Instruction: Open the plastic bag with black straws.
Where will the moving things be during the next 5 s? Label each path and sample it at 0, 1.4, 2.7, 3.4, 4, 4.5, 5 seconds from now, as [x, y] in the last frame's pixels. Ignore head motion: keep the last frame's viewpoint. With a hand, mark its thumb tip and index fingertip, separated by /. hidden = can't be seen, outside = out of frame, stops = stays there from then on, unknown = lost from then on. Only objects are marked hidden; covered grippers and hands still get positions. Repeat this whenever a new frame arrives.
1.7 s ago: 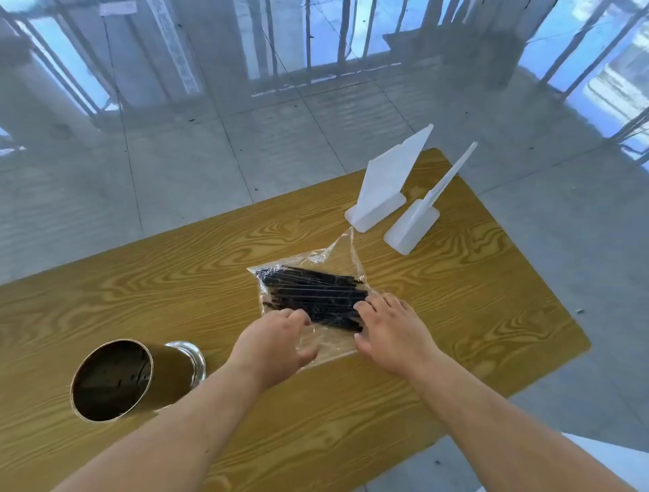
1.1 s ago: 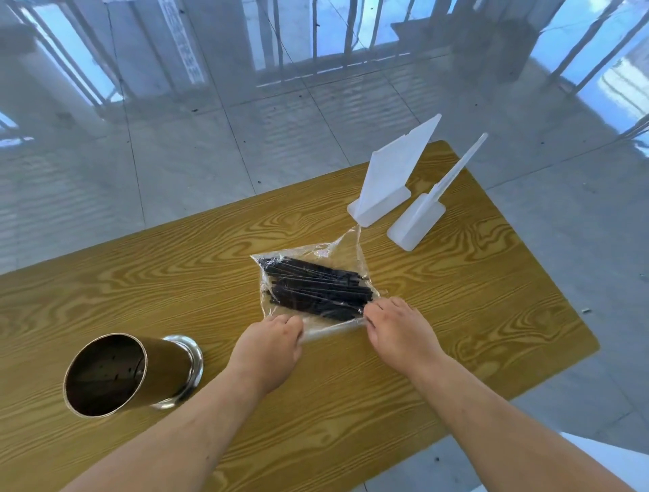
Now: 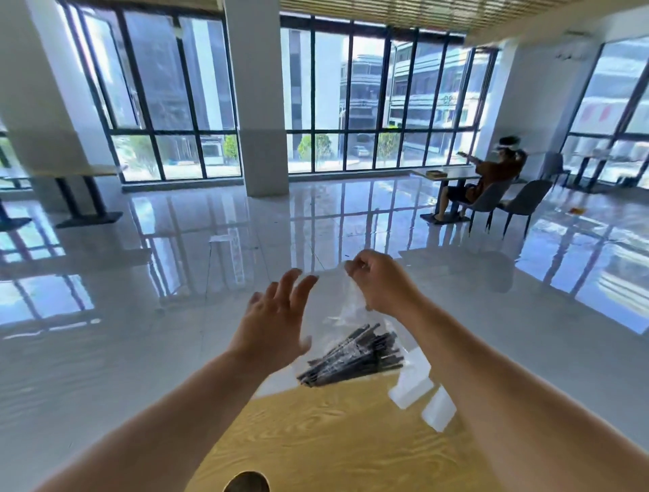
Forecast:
clear plastic bag: [350, 333] [215, 357] [239, 345] [256, 327] [215, 328] [200, 313] [230, 266]
bunch of black straws: [353, 359] [220, 404] [247, 401] [272, 366] [224, 366] [176, 377] [236, 344]
left hand: [312, 345]/[307, 278] [216, 259]/[214, 282] [176, 267]/[181, 276] [205, 297]/[200, 254] [202, 274]/[185, 223] [201, 220]/[193, 225] [167, 174]/[163, 181]
right hand: [346, 261]/[357, 278] [244, 272]/[236, 278] [260, 248]/[255, 266] [239, 241]/[227, 254] [230, 238]/[219, 250] [322, 292]/[312, 292] [245, 345]/[243, 337]

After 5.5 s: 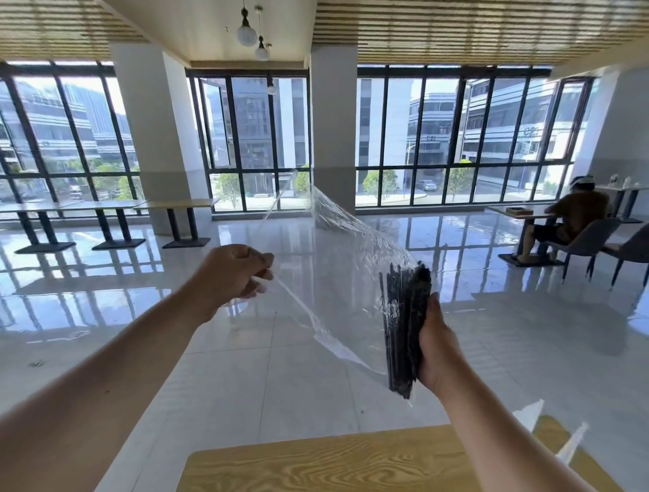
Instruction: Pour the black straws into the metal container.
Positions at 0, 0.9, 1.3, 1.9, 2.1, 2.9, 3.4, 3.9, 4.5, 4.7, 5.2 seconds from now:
clear plastic bag: [345, 284] [345, 292] [347, 291] [354, 335] [362, 372] [402, 453] [398, 462] [388, 463] [389, 472] [389, 470] [365, 463]
bunch of black straws: [406, 327] [411, 317] [382, 313] [386, 381] [397, 408] outside outside outside outside outside outside
left hand: [271, 256]/[266, 266] [263, 238]/[269, 256] [263, 254]/[268, 260] [265, 291]/[268, 295] [280, 325]/[279, 331] [313, 430]/[312, 435] [309, 459]/[312, 465] [310, 464]/[307, 459] outside/[296, 457] outside/[286, 458] outside/[262, 486]
right hand: [424, 292]/[397, 313] [439, 276]/[425, 279] [430, 260]/[424, 262] [457, 297]/[449, 299] [464, 328]/[458, 329] [491, 415]/[487, 421] [473, 421]/[474, 428] [460, 426]/[458, 431] [464, 429]/[462, 434] [463, 428]/[460, 432] [420, 412]/[421, 419]

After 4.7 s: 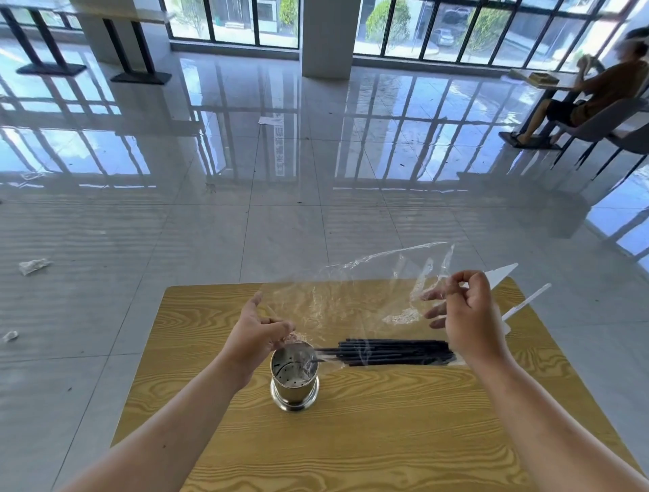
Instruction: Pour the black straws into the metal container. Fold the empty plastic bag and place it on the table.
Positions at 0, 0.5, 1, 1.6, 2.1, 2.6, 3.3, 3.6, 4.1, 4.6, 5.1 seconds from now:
clear plastic bag: [365, 309] [342, 302] [315, 293] [304, 286] [328, 274] [389, 249] [369, 218] [377, 192] [401, 157] [413, 188] [424, 174]
bunch of black straws: [390, 352] [361, 344] [342, 335] [295, 364] stops
left hand: [294, 328]/[261, 294] [271, 340]/[236, 316] [255, 342]/[227, 327] [250, 341]/[227, 326] [264, 333]/[242, 315] [324, 312]/[280, 292] [347, 232]/[332, 226] [320, 202]/[322, 185] [340, 154]/[356, 140] [357, 143]/[368, 124] [366, 155]/[369, 163]
right hand: [452, 277]/[448, 281] [411, 260]/[411, 266] [355, 231]/[353, 238] [320, 213]/[322, 220] [372, 191]/[371, 200] [491, 182]/[491, 189] [470, 241]/[454, 240] [461, 253]/[459, 256] [461, 227]/[484, 214] [475, 193]/[477, 193] [500, 181]/[489, 180]

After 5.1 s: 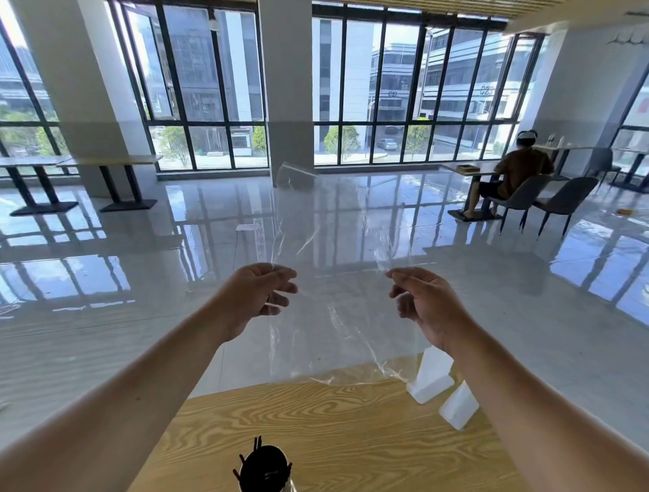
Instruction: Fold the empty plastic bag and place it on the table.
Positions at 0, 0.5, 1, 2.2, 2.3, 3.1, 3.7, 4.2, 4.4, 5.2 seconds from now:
clear plastic bag: [337, 279] [336, 295] [347, 325] [332, 306] [331, 295] [337, 295] [357, 311] [371, 359] [385, 383] [373, 459]
left hand: [290, 272]/[295, 276] [277, 278]/[288, 277] [278, 291]/[289, 283] [302, 289]/[303, 285] [302, 279]/[302, 274] [301, 284]/[312, 286] [303, 291]/[314, 289] [338, 341]/[343, 316] [341, 362]/[343, 359] [341, 491]/[351, 480]
right hand: [393, 276]/[385, 276] [407, 284]/[391, 277] [413, 298]/[402, 289] [361, 276]/[406, 232] [356, 279]/[402, 248] [378, 286]/[364, 283] [396, 298]/[388, 295] [413, 352]/[399, 326] [425, 370]/[415, 364] [416, 466]/[403, 466]

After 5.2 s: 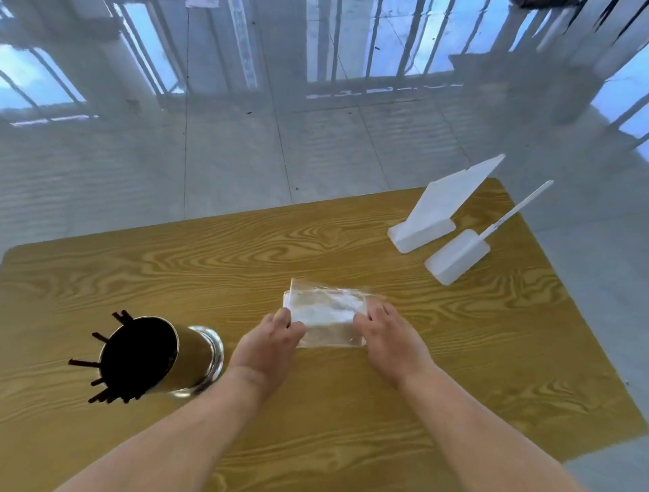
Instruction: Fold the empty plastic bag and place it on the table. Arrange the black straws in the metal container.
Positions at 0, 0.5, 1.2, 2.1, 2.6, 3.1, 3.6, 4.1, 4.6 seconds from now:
clear plastic bag: [327, 315] [322, 308] [314, 301] [316, 311] [327, 315] stops
bunch of black straws: [132, 360] [132, 360] [132, 360] [132, 360] [132, 360] [132, 360] [132, 359] [130, 361] [98, 374]
left hand: [278, 352]/[293, 341] [328, 331]/[313, 300] [320, 305]/[309, 277] [319, 313]/[306, 278] [244, 307]/[239, 272] [97, 370]/[95, 301] [122, 389]/[136, 365] [108, 369]/[114, 362] [52, 361]/[43, 363]
right hand: [380, 331]/[363, 327] [334, 326]/[336, 311] [319, 303]/[316, 275] [322, 300]/[321, 271] [257, 314]/[257, 271] [158, 354]/[183, 303] [142, 370]/[138, 365] [140, 367]/[143, 353] [142, 364]/[136, 357]

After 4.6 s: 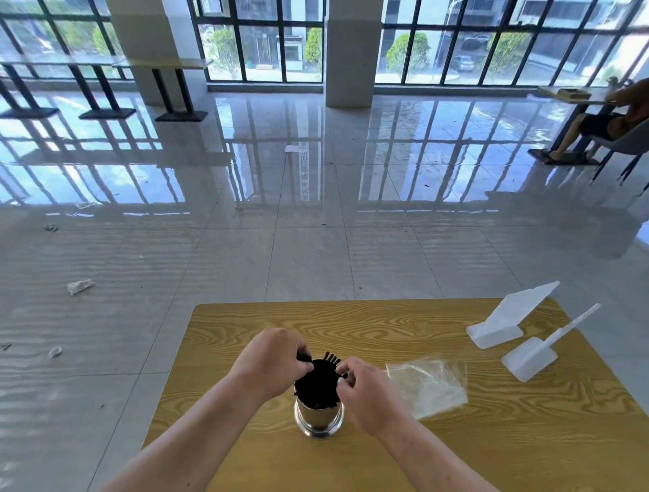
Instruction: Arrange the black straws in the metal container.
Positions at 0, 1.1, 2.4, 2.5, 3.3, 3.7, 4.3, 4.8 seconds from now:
left hand: [309, 364]/[306, 364] [315, 335]/[315, 326] [331, 408]/[322, 376] [333, 407]/[326, 378] [324, 376]/[319, 381] [317, 364]/[317, 368] [300, 325]/[302, 323] [303, 329]/[305, 328]
right hand: [340, 381]/[333, 377] [354, 297]/[314, 333] [336, 358]/[342, 353] [335, 367]/[342, 364] [335, 385]/[332, 383] [340, 381]/[337, 379] [342, 372]/[340, 370] [329, 382]/[325, 377]

